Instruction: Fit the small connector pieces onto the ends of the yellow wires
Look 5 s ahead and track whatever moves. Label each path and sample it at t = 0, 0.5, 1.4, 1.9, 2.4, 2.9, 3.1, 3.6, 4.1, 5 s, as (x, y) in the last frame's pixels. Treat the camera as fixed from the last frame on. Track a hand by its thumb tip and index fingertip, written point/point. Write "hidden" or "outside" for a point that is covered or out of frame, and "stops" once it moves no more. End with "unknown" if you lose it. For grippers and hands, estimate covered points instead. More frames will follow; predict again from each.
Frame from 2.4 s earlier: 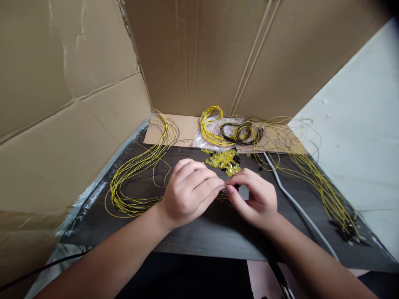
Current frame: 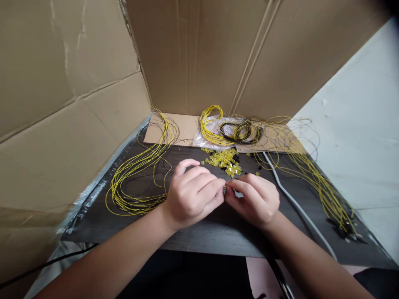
thin yellow and brown wire pair: (225, 184) (224, 188) (227, 177) (228, 180) (232, 184) (237, 173) (234, 177) (232, 179) stops
small black connector piece: (224, 190) (224, 194) hidden hidden (224, 181) (227, 178) (225, 176) (226, 179) (223, 176) (224, 175)
left hand: (220, 186)/(225, 184) (220, 188)/(224, 187) (223, 180)/(226, 179) (225, 180)/(232, 173) (224, 185)/(230, 181) (222, 178)/(223, 176) (221, 177)/(221, 175) (226, 184)/(225, 184) (227, 181)/(229, 185) (222, 172)/(232, 175)
right hand: (227, 187)/(228, 186) (226, 191)/(227, 188) (230, 188)/(230, 177) (225, 187)/(224, 190) (232, 188)/(228, 194) (246, 172)/(243, 177) (235, 180)/(233, 182) (233, 182)/(227, 177) (230, 184)/(224, 176) (230, 186)/(228, 177)

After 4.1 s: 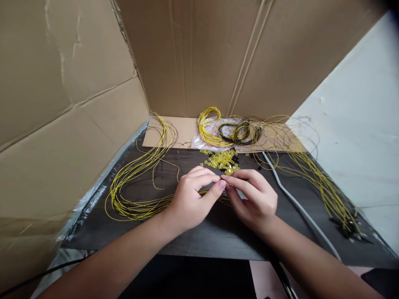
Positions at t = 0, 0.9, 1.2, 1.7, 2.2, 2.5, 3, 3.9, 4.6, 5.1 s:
left hand: (225, 183)/(228, 188) (220, 175)/(230, 177) (222, 178)/(233, 177) (223, 181)/(227, 174) (212, 179)/(219, 168) (215, 184)/(223, 175) (216, 187)/(220, 185) (214, 184)/(217, 185) (217, 189)/(224, 189) (218, 190)/(221, 190)
right hand: (228, 186)/(222, 178) (229, 188)/(226, 179) (229, 185)/(226, 178) (228, 186)/(226, 184) (226, 186)/(223, 188) (228, 187)/(224, 191) (226, 186)/(225, 183) (225, 192)/(222, 186) (230, 195)/(231, 195) (226, 193)/(228, 194)

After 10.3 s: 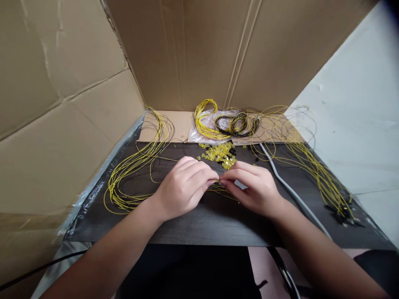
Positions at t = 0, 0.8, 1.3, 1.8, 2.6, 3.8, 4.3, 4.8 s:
left hand: (211, 182)/(218, 180) (209, 181)/(217, 186) (214, 179)/(218, 174) (215, 175)/(213, 173) (217, 176)/(217, 175) stops
right hand: (224, 183)/(221, 181) (224, 187)/(220, 187) (225, 186)/(223, 187) (225, 190)/(226, 193) stops

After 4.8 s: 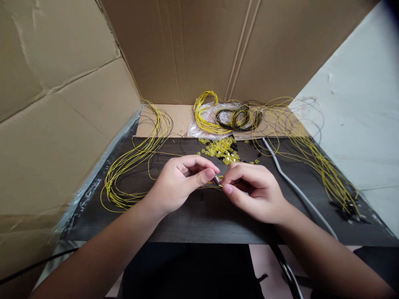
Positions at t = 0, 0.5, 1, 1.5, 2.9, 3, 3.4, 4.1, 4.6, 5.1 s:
thin yellow and brown wire pair: (221, 185) (224, 179) (222, 178) (221, 181) (221, 177) (221, 177) (220, 176) (222, 174) stops
left hand: (218, 173)/(217, 173) (218, 181)/(220, 179) (218, 178)/(218, 178) (216, 180)/(217, 183) (217, 179)/(217, 175) stops
right hand: (225, 191)/(228, 193) (227, 185)/(227, 187) (226, 184)/(224, 184) (225, 185)/(222, 183) (225, 181)/(222, 170) (226, 181)/(222, 170) (224, 181)/(221, 173) (236, 174)/(231, 164) (225, 172)/(223, 178) (231, 166)/(226, 167)

